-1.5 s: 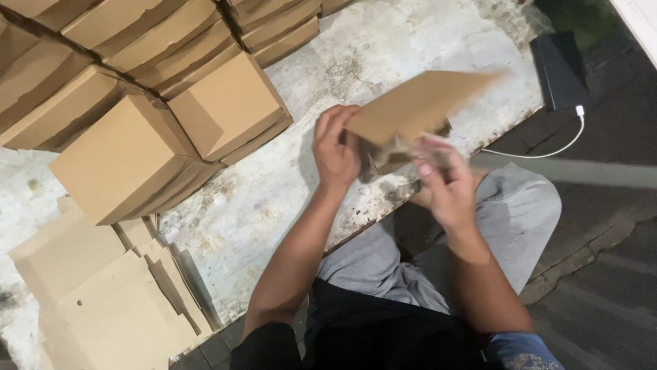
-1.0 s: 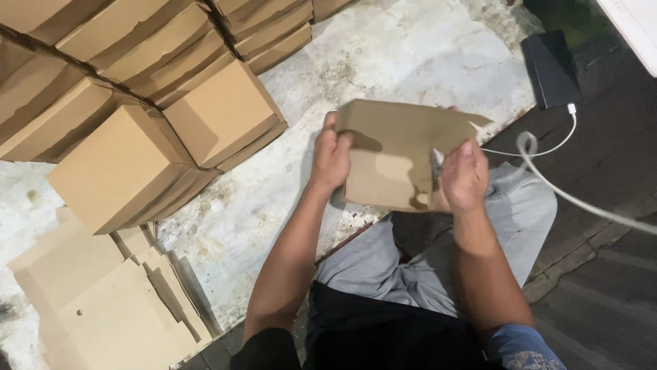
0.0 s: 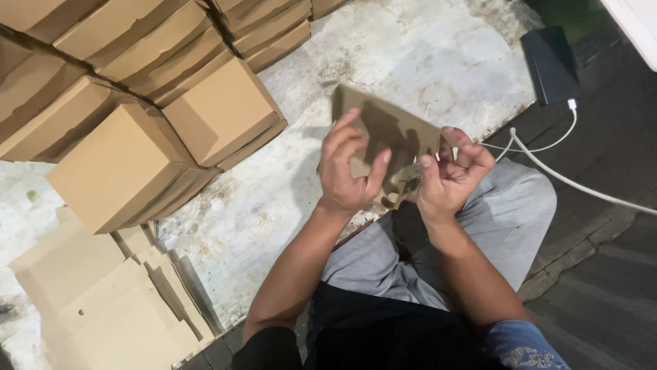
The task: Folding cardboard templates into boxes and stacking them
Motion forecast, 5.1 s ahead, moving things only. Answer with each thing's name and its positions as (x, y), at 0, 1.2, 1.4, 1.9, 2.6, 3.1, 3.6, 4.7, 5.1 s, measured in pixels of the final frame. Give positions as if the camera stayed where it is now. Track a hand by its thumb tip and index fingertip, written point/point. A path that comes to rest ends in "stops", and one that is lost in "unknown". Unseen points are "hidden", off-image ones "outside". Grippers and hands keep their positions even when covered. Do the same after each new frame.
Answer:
brown cardboard box: (390, 144) (360, 138) (357, 140) (355, 143) (352, 153) (409, 155) (412, 124) (423, 115) (424, 114)
left hand: (390, 149)/(368, 144) (407, 160)/(406, 163) (410, 161)/(407, 165) (411, 162)/(410, 165) (408, 163)/(413, 163) (375, 152)/(351, 151) (374, 148)/(367, 146) (399, 155)/(397, 154) (405, 159)/(406, 156)
right hand: (423, 155)/(468, 152) (425, 162)/(427, 161) (423, 162)/(426, 162) (423, 161)/(424, 161) (414, 167)/(417, 163) (467, 136)/(473, 127) (401, 182)/(409, 156) (415, 156)/(416, 153) (416, 159)/(418, 160)

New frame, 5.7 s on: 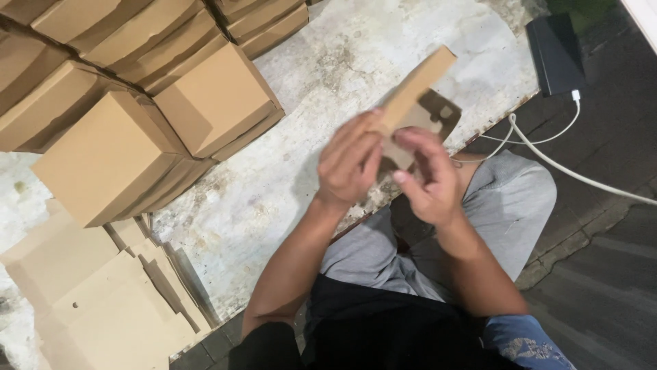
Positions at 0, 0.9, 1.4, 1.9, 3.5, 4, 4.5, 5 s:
brown cardboard box: (416, 111) (407, 103) (416, 99) (212, 83) (193, 82) stops
brown cardboard box template: (94, 294) (94, 294) (94, 294) (94, 294) (360, 121) (404, 82) (395, 72) (393, 78)
left hand: (384, 139)/(386, 137) (377, 141)/(376, 132) (405, 148)/(381, 139) (216, 146)/(207, 125) (415, 165)/(414, 140) (426, 176)/(423, 165) (400, 143)/(397, 140) (406, 149)/(408, 137)
right hand: (392, 169)/(404, 134) (393, 157)/(417, 122) (404, 180)/(420, 133) (413, 167)/(421, 154) (443, 173)/(428, 133) (437, 137)/(444, 121) (419, 149)/(433, 126) (421, 147)/(437, 132)

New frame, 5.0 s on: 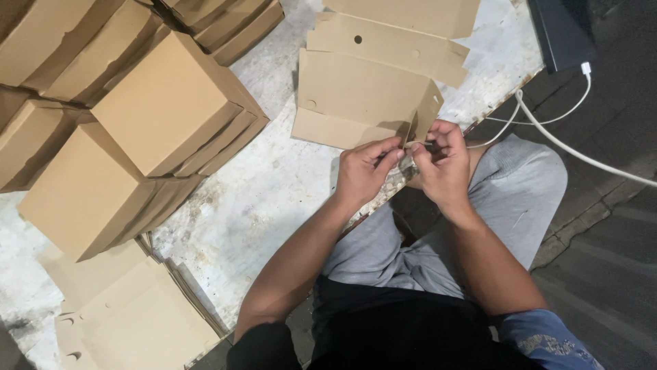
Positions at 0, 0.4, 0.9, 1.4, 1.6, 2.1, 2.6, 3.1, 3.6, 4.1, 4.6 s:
brown cardboard box template: (380, 72) (355, 75) (366, 73) (396, 68) (398, 71) (427, 63) (422, 64) (421, 64) (396, 89) (388, 87) (372, 94)
left hand: (398, 150)/(399, 138) (395, 147)/(393, 132) (380, 147)/(388, 130) (343, 125)/(343, 124) (350, 126)/(349, 115) (382, 141)/(371, 118) (387, 143)/(377, 123) (378, 142)/(375, 138) (363, 138)/(345, 136) (447, 113)/(431, 90) (416, 125)/(416, 119)
right hand: (415, 144)/(431, 128) (402, 152)/(406, 136) (428, 125)/(442, 124) (428, 122)/(449, 111) (378, 160)/(385, 147) (395, 146)/(395, 139) (393, 146)/(397, 133) (387, 155)/(382, 137) (462, 127)/(486, 95) (428, 135)/(446, 100) (438, 128)/(436, 131)

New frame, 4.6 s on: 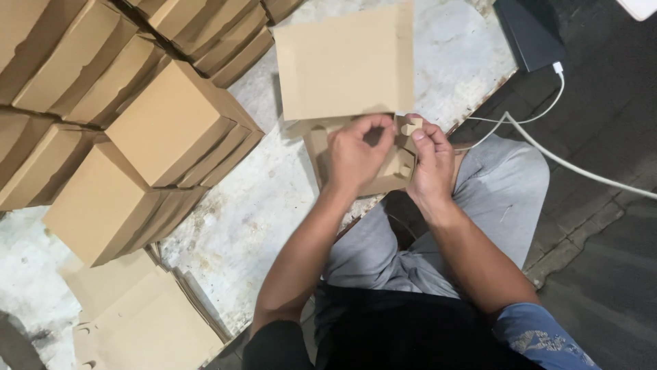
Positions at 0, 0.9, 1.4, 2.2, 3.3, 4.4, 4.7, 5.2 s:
brown cardboard box template: (351, 103) (334, 118) (334, 122) (337, 110) (351, 115) (415, 126) (409, 127) (422, 140)
left hand: (393, 129)/(392, 122) (384, 142)/(383, 139) (390, 146)/(390, 142) (376, 142)/(366, 138) (329, 130)/(288, 113) (382, 157)/(376, 155) (377, 156)/(372, 153) (379, 157)/(378, 155)
right hand: (417, 131)/(416, 134) (398, 133)/(396, 137) (393, 137)/(393, 143) (389, 142)/(390, 131) (421, 129)/(429, 105) (406, 146)/(414, 140) (402, 147)/(408, 141) (403, 151)/(406, 142)

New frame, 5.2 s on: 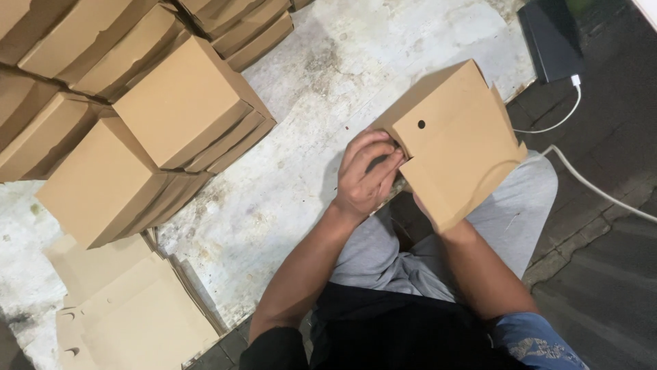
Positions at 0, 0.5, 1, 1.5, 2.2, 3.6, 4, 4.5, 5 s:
brown cardboard box template: (447, 142) (400, 136) (396, 135) (402, 157) (384, 153) (341, 162) (334, 167) (349, 166) (381, 135)
left hand: (403, 156)/(404, 153) (342, 129)/(337, 135) (352, 132)/(340, 101) (365, 137)/(371, 129) (345, 122)/(314, 110) (406, 170)/(404, 174) (404, 172)/(402, 174) (407, 182)/(408, 166) (325, 139)/(314, 134)
right hand: (423, 152)/(427, 143) (424, 158)/(428, 146) (476, 134)/(453, 106) (434, 142)/(458, 142) (442, 150)/(453, 145) (415, 167)/(416, 167) (408, 172)/(406, 168) (418, 161)/(422, 151) (446, 144)/(477, 129)

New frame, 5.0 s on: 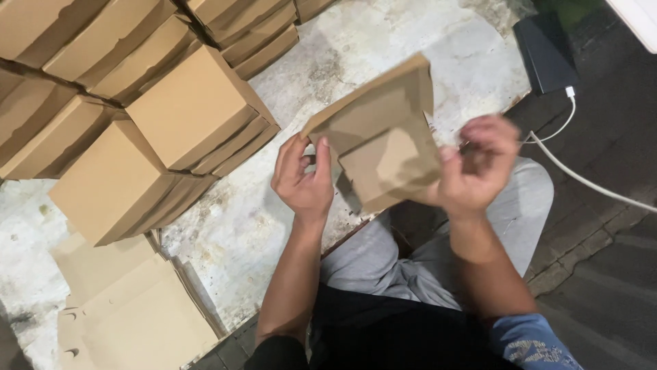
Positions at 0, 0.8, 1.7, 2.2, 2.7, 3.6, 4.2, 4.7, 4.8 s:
brown cardboard box template: (380, 139) (415, 122) (414, 123) (387, 128) (394, 143) (372, 147) (166, 97) (186, 106) (186, 106)
left hand: (326, 143)/(316, 137) (393, 173)/(389, 169) (387, 164)/(384, 153) (319, 146)/(312, 136) (358, 179)/(357, 172) (348, 196)/(338, 164) (146, 185)/(147, 141) (167, 285)/(137, 294) (183, 300)/(153, 308)
right hand: (441, 147)/(470, 132) (415, 167)/(411, 169) (389, 182)/(385, 164) (436, 162)/(465, 125) (391, 206)/(445, 124) (392, 210)/(406, 177) (402, 189)/(405, 184) (393, 196)/(391, 194) (388, 199)/(387, 197)

